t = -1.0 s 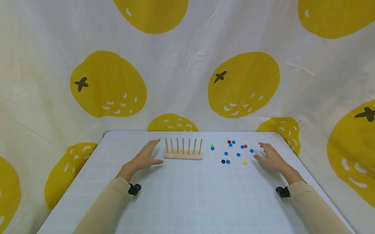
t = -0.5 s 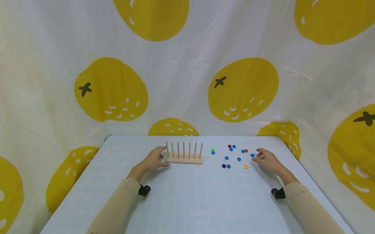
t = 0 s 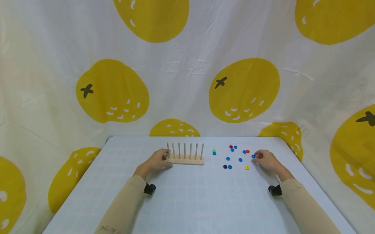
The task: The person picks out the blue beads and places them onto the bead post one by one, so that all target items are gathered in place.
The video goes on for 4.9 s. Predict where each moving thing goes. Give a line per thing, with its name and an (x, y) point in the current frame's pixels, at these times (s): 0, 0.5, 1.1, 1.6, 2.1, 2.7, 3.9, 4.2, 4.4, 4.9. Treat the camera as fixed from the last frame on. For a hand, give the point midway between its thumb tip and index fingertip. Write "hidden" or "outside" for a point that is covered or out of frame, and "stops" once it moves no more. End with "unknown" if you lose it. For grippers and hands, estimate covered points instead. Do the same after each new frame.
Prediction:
blue bead: (254, 156) (252, 158) (250, 157) (244, 152) (230, 152) (218, 152) (190, 148) (183, 147) (179, 146) (172, 142)
right hand: (255, 159) (254, 159) (251, 159) (244, 154) (230, 153) (217, 154) (188, 151) (180, 150) (177, 148) (170, 144)

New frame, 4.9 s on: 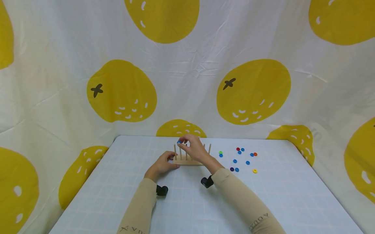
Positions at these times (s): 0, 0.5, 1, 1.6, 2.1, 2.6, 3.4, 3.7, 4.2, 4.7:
blue bead: (179, 142) (176, 144) (175, 144) (175, 147) (175, 148) (176, 159) stops
right hand: (177, 144) (174, 145) (173, 146) (173, 149) (173, 149) (176, 149) (195, 148) (204, 148) (217, 152) (233, 153)

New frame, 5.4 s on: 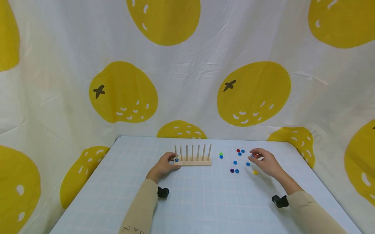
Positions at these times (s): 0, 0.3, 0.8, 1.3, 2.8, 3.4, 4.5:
blue bead: (248, 164) (248, 164) (248, 164) (248, 164) (244, 156) (236, 154) (217, 153)
right hand: (250, 157) (252, 160) (251, 165) (250, 166) (245, 158) (235, 157) (216, 155)

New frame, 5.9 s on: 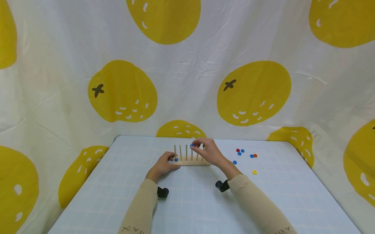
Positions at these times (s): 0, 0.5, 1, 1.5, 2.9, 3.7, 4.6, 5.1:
blue bead: (192, 146) (183, 144) (178, 145) (175, 145) (176, 158) stops
right hand: (190, 148) (181, 147) (176, 147) (174, 147) (174, 149) (178, 148) (210, 147) (232, 149)

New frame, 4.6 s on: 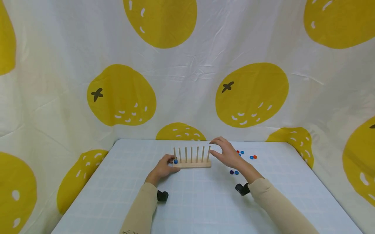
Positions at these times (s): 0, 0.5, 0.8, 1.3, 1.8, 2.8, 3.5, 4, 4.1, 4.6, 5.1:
blue bead: (251, 157) (251, 157) (251, 157) (251, 157) (251, 158) (250, 159) (249, 162) (242, 157) (240, 155) (232, 155) (222, 155)
right hand: (209, 149) (231, 150) (243, 153) (252, 158) (253, 161) (251, 162) (250, 164) (241, 159) (239, 158) (231, 158) (222, 157)

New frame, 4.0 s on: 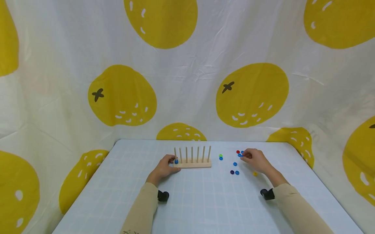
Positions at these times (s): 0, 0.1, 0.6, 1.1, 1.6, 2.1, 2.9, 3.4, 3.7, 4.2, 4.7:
blue bead: (243, 157) (240, 156) (232, 155) (223, 155) (205, 152) (195, 151) (180, 147) (176, 147) (175, 147) (175, 148) (175, 150)
right hand: (242, 159) (240, 158) (232, 158) (222, 157) (204, 154) (194, 153) (178, 150) (174, 149) (174, 149) stops

